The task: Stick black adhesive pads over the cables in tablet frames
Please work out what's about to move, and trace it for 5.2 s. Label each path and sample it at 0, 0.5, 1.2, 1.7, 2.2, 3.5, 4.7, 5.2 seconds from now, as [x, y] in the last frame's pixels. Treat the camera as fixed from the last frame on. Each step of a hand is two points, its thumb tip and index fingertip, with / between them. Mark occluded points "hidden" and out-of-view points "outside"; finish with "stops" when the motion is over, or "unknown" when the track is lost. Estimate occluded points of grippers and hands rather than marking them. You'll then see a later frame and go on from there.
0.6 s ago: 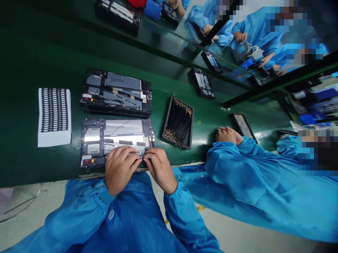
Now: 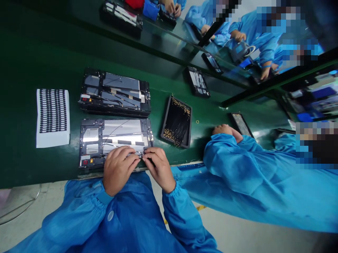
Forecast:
black tablet frame with silver plate and cables: [116, 143] [116, 143] [116, 143] [116, 144] [116, 148] [114, 95] [116, 98] [116, 98]
white sheet of black adhesive pads: [53, 117] [53, 117] [53, 117] [53, 117] [53, 117] [53, 117] [57, 157] [52, 165]
left hand: [138, 159]/[138, 159] [137, 160]/[137, 157] [139, 158]/[137, 158] [89, 166]/[79, 146] [91, 174]/[79, 155] [94, 119]/[61, 87] [21, 173]/[25, 162] [10, 175]/outside
right hand: [146, 160]/[142, 158] [143, 165]/[138, 157] [145, 165]/[140, 157] [153, 156]/[149, 147] [151, 155]/[148, 148] [150, 109]/[145, 113] [40, 133]/[50, 138] [32, 171]/[37, 174]

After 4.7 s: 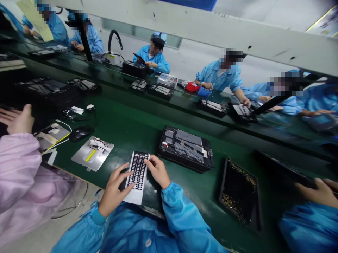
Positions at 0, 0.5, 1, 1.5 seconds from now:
white sheet of black adhesive pads: [137, 176] [143, 183] [153, 196] [149, 193]
left hand: [130, 181]/[131, 173] [141, 182]/[134, 159] [155, 189]/[154, 185] [153, 172]/[151, 172]
right hand: [145, 160]/[144, 163] [150, 184]/[149, 187] [158, 189]/[158, 183] [160, 171]/[156, 177]

